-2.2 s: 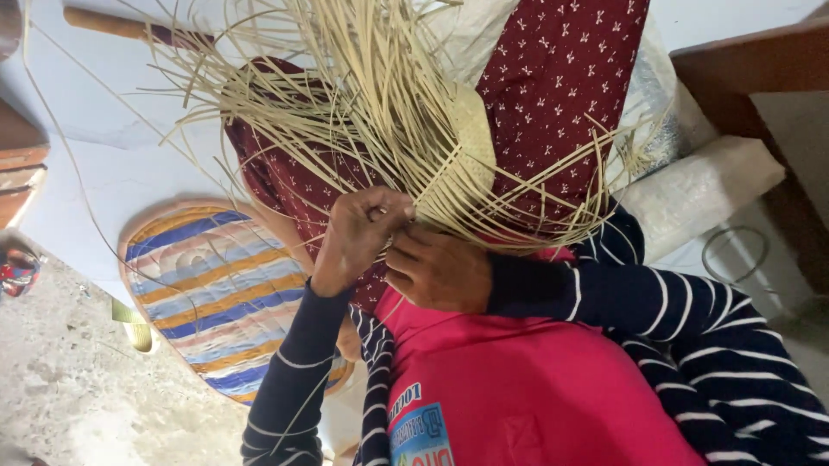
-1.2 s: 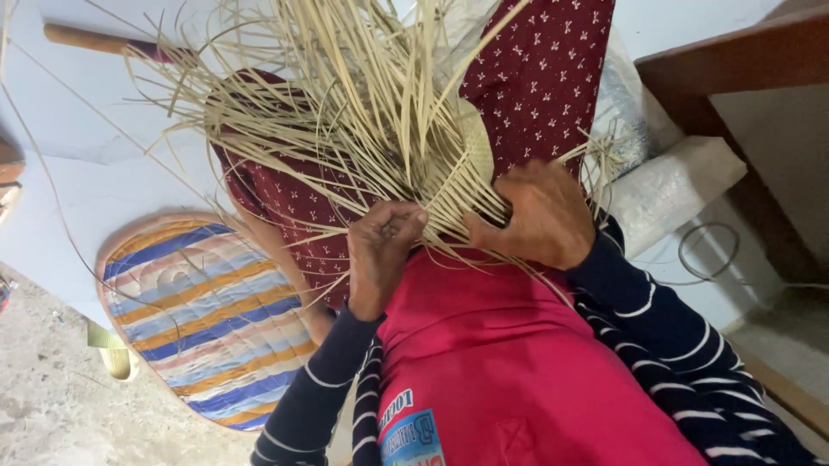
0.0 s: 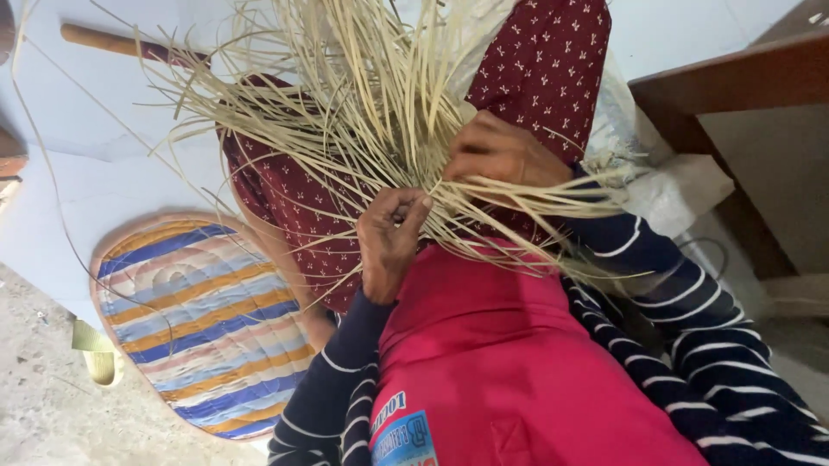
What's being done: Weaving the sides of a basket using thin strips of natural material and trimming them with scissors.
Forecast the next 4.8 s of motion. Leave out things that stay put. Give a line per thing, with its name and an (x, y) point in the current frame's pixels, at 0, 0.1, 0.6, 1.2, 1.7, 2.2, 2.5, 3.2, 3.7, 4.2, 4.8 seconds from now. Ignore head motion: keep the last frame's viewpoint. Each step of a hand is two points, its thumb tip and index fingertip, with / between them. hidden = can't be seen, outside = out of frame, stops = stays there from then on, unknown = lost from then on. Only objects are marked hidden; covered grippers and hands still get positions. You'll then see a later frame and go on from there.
partly woven straw basket with loose strands: (417, 153) (417, 154) (420, 156) (421, 156) (422, 157) (420, 155) (415, 153) (417, 135) (428, 137) (423, 150) (422, 153)
left hand: (427, 201)/(427, 202) (427, 201)/(427, 203) (431, 200)/(433, 202) (431, 201)/(436, 203) (437, 205)/(441, 205) (432, 195)/(436, 202) (431, 193)/(432, 201) (426, 186)/(434, 187) (448, 193)/(444, 198) (434, 193)/(435, 200) (447, 205)/(442, 214)
right hand: (459, 191)/(451, 174) (464, 190)/(452, 174) (465, 209)/(437, 188) (444, 203)/(441, 191) (446, 207)/(441, 194) (440, 199)/(437, 193) (432, 186)/(430, 174) (439, 197)/(441, 190) (433, 184)/(445, 180) (446, 202)/(446, 197) (438, 197)/(442, 191)

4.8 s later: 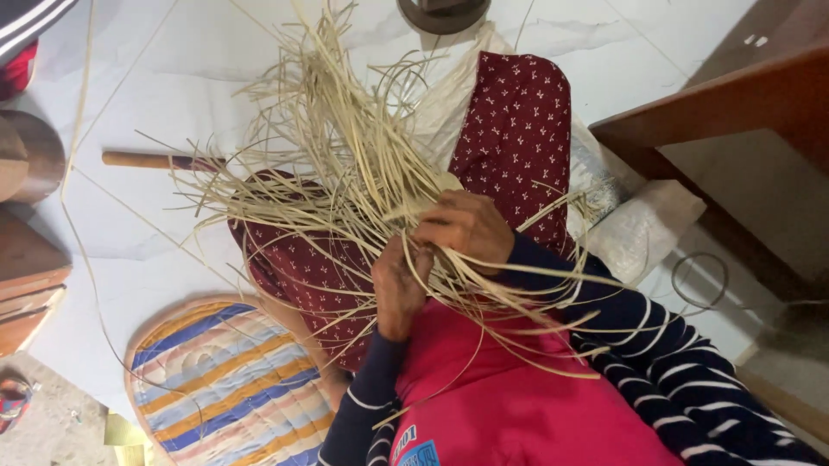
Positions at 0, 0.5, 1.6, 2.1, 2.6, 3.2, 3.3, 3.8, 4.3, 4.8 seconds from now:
partly woven straw basket with loose strands: (399, 202) (401, 213) (408, 197) (398, 222) (407, 215) (417, 198) (408, 193) (374, 185) (373, 187) (381, 186)
single thin straw strip: hidden hidden hidden hidden outside (502, 53) hidden hidden hidden hidden
left hand: (427, 244)/(424, 254) (406, 239)/(404, 243) (410, 233)/(411, 231) (406, 238)/(405, 241) (407, 248)/(402, 248) (418, 227)/(414, 236) (416, 225)/(412, 234) (402, 207)/(399, 217) (402, 219)/(400, 220) (398, 216)/(401, 220)
right hand: (418, 239)/(421, 233) (510, 64)/(499, 42) unknown

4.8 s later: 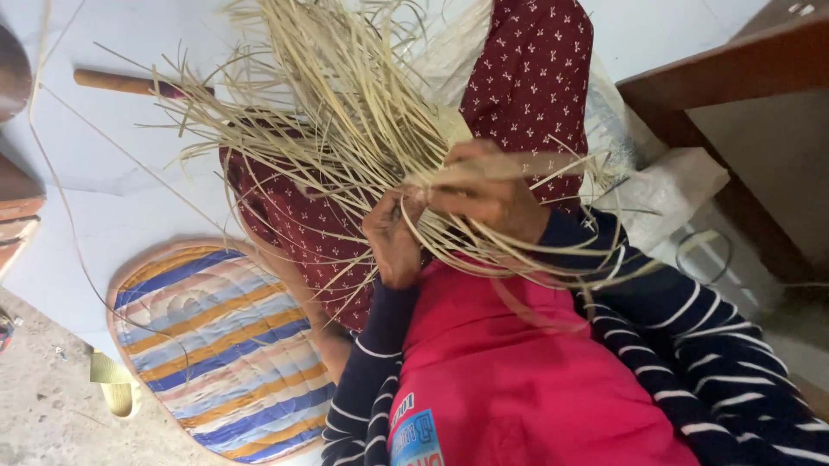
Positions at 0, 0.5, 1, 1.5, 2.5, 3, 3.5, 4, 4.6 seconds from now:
partly woven straw basket with loose strands: (407, 153) (413, 156) (415, 164) (414, 168) stops
left hand: (423, 188)/(427, 193) (431, 198)/(432, 206) (425, 205)/(431, 209) (432, 207)/(433, 217) (443, 209)/(440, 210) (433, 206)/(439, 211) (439, 211)/(442, 212) (448, 213)/(446, 216) (446, 208)/(439, 217)
right hand: (431, 216)/(428, 198) (421, 197)/(423, 190) (438, 230)/(438, 212) (424, 204)/(429, 193) (429, 208)/(433, 205) (446, 217)/(440, 214) (463, 234)/(442, 212) (434, 210)/(439, 197) (462, 232)/(448, 219)

